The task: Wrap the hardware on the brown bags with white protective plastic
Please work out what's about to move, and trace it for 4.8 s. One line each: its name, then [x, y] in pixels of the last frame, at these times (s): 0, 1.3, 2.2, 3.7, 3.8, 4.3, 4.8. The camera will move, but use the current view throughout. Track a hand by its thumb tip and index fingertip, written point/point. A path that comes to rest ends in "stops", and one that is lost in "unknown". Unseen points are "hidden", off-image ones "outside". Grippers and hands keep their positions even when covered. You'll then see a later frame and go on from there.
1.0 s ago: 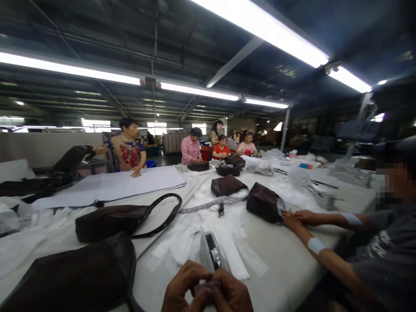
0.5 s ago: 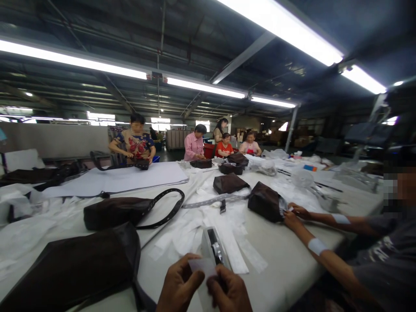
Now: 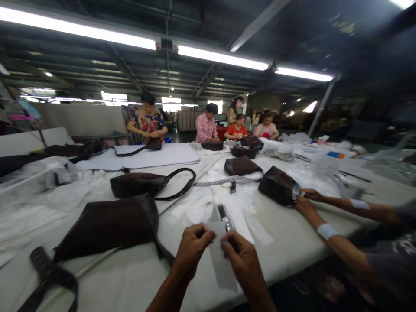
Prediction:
white translucent plastic strip: [221, 253] [223, 251] [221, 266] [192, 306] [197, 296] [190, 298] [188, 300]
brown bag with studded strap: [112, 225] [112, 225] [112, 225] [112, 237] [111, 238] [106, 236] [103, 237]
left hand: [215, 232]/[213, 241] [217, 239]/[214, 247] [217, 248]/[219, 241] [176, 251]/[173, 257] [175, 252]/[172, 257] [175, 254]/[173, 255] [175, 257]/[171, 258]
right hand: [223, 241]/[221, 246] [225, 241]/[217, 239] [228, 245]/[220, 248] [190, 274]/[193, 277] [189, 278]/[191, 281] [185, 272]/[185, 276] [179, 272]/[181, 279]

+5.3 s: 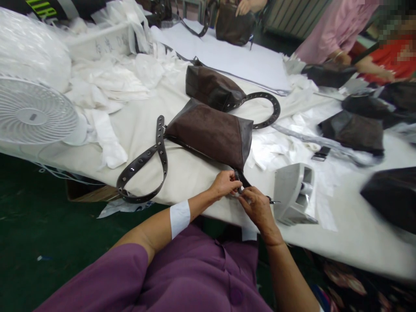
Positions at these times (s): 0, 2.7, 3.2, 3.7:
white translucent plastic strip: [247, 218] [234, 185] [241, 185] [242, 205]
brown bag with studded strap: [211, 135] [238, 133] [272, 140] [277, 151]
left hand: [241, 185]/[237, 183] [239, 176]/[231, 176] [245, 179]/[233, 180] [251, 195]/[240, 193]
right hand: [241, 196]/[240, 199] [235, 187]/[243, 175] [249, 190]/[238, 186] [254, 185]/[237, 189]

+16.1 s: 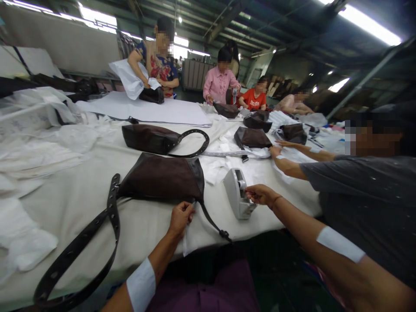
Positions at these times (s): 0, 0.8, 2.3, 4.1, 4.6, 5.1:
white translucent plastic strip: [188, 227] [189, 227] [191, 216] [196, 213] [195, 216] [196, 218]
brown bag with studded strap: [166, 179] [168, 177] [172, 175] [176, 178] [180, 179] [172, 181]
piece of clear tape: hidden [254, 205] [249, 228] [197, 209] stops

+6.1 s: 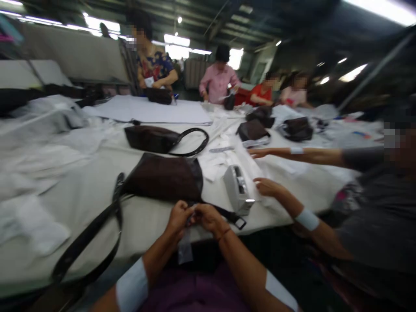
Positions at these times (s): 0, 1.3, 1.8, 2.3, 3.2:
white translucent plastic strip: [187, 238] [197, 210] [202, 224] [202, 230] [203, 227]

